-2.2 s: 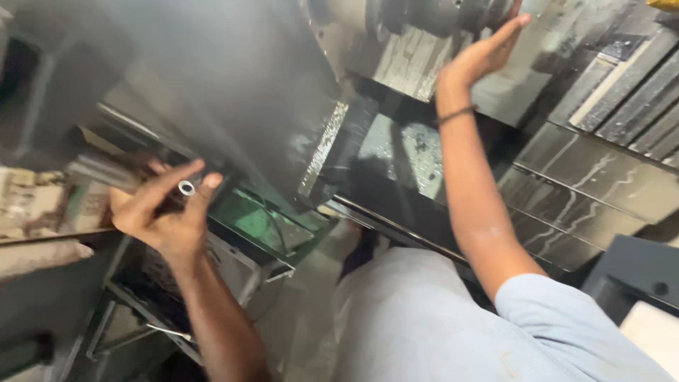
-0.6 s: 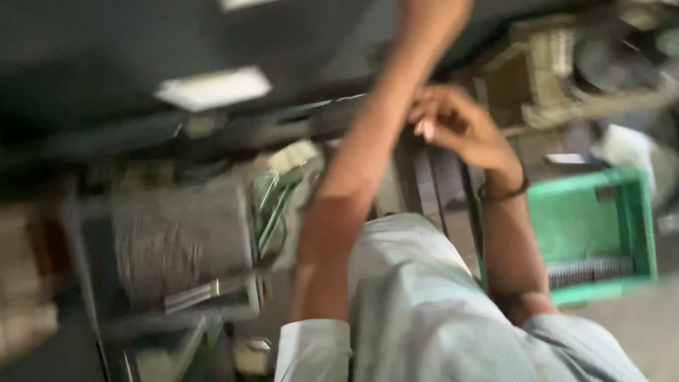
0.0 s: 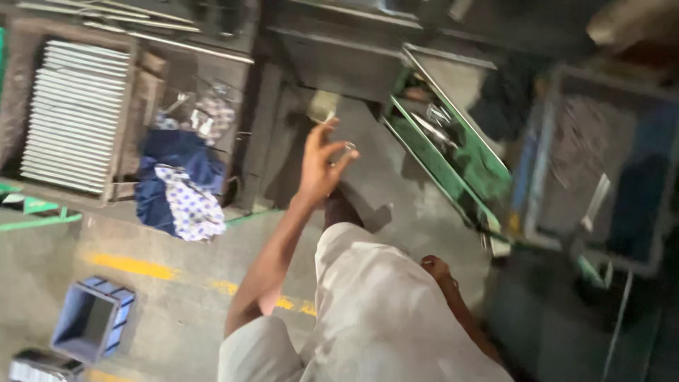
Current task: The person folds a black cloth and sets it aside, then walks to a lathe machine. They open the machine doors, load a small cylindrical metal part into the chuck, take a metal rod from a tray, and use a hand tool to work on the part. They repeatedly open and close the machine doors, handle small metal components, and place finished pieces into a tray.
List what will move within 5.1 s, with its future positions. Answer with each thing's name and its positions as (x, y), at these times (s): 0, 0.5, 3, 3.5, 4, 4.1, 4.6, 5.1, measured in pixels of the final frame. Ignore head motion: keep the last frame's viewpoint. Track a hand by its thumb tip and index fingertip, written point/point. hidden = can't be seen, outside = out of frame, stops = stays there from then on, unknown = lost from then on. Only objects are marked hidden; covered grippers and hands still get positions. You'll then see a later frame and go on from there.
small cylindrical metal part: (349, 146) outside hidden hidden outside outside outside outside
left hand: (357, 160)/(350, 149) outside outside outside outside outside (397, 7)/outside outside
right hand: (409, 253)/(413, 247) outside unknown

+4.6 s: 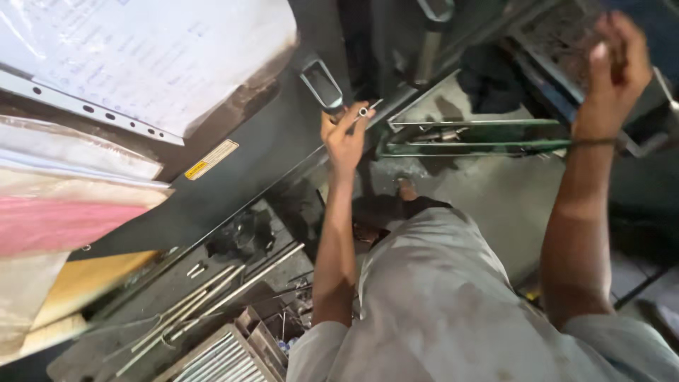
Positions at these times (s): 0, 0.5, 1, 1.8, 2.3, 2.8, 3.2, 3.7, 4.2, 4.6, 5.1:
small cylindrical metal part: (364, 111) (390, 80) (444, 181) (452, 245) (519, 217) (514, 247) (522, 244) (541, 256) (553, 238) (552, 229) (547, 225)
dark sliding machine door with hanging papers: (228, 117) (242, 100) (281, 158) stops
dark-handled deburring tool with thin blade: hidden outside outside outside outside (612, 212) (605, 213) (599, 211) (611, 206) (615, 207) (619, 203)
left hand: (370, 115)/(362, 106) (395, 73)/(389, 63) (445, 168)/(433, 167) (442, 236)/(436, 226) (505, 213)/(503, 202) (511, 245)/(505, 235) (519, 241)/(513, 229) (544, 259)/(534, 248) (554, 239)/(544, 230) (550, 238)/(541, 224) (546, 232)/(541, 223)
right hand: (592, 50)/(607, 26) outside (461, 78)/(473, 65) (660, 135)/outside outside (643, 206)/(627, 195) (630, 207)/(622, 201) (620, 200)/(622, 196) (629, 196)/(634, 195) (628, 195)/(642, 194) (631, 193)/(644, 191)

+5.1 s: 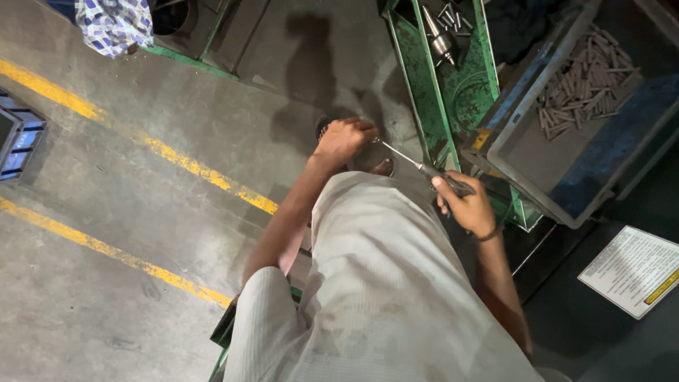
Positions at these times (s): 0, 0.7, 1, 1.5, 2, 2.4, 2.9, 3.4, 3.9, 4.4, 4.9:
small cylindrical metal part: (376, 139) (349, 104) (300, 75) (255, 37) outside outside outside outside outside outside outside
dark-handled deburring tool with thin blade: (422, 168) (563, 165) (539, 140) (501, 112) hidden hidden hidden hidden hidden hidden hidden
left hand: (368, 141)/(375, 134) (355, 114)/(352, 95) (311, 80)/(303, 63) (257, 39)/(256, 21) outside outside outside outside outside outside outside
right hand: (435, 181)/(438, 195) (528, 177)/(556, 161) (484, 163)/(551, 144) (331, 40)/(330, 2) outside outside outside outside outside outside outside

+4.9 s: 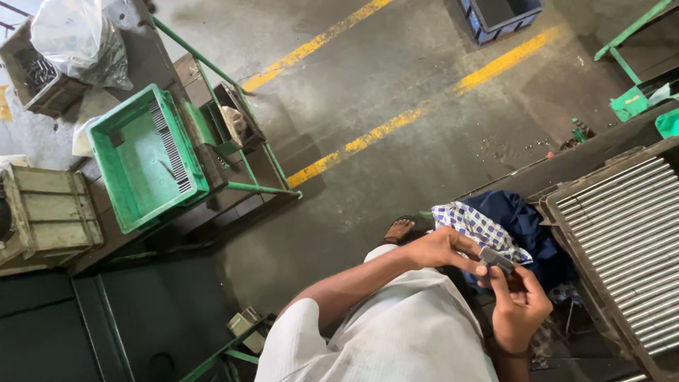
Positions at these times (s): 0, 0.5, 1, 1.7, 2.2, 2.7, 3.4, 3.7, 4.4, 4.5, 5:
small cylindrical metal part: (483, 258) (477, 256) (478, 248) (480, 256) (485, 260) (492, 266) (481, 265) (481, 255) (484, 267) (484, 265) (484, 272)
small grey metal snap gauge: (495, 263) (491, 260) (512, 262) (493, 260) (498, 263) (506, 270) (497, 273) (514, 276) (499, 274) stops
left hand: (481, 274)/(484, 267) (473, 269)/(475, 263) (470, 255)/(478, 249) (477, 268)/(483, 264) (482, 271)/(484, 268) (489, 276)/(488, 274) (482, 277)/(483, 273) (478, 259)/(483, 255) (484, 275)/(488, 269) (481, 274)/(486, 265) (481, 278)/(481, 276)
right hand: (493, 270)/(499, 261) (497, 265)/(502, 258) (514, 265)/(521, 256) (496, 264)/(504, 254) (499, 266)/(506, 259) (506, 276)/(515, 267) (498, 276)/(504, 267) (519, 279)/(523, 271) (502, 276)/(508, 267) (511, 277)/(516, 270) (502, 276)/(504, 268)

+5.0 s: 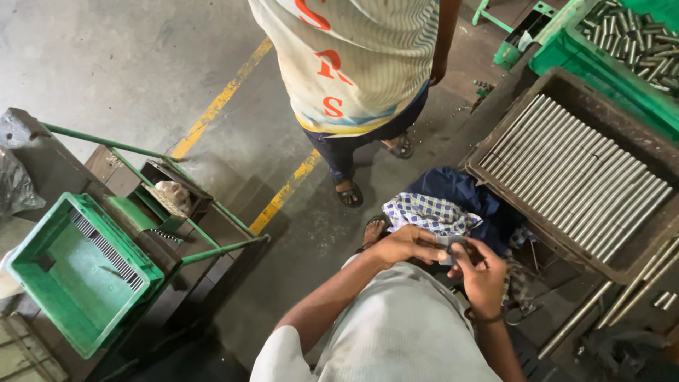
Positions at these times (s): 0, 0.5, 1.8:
small grey metal snap gauge: (452, 249) (485, 253) hidden
left hand: (440, 255)/(442, 253) (403, 219)/(406, 224) (416, 236)/(417, 240)
right hand: (456, 246)/(456, 238) (485, 252)/(498, 246) (462, 298)/(466, 280)

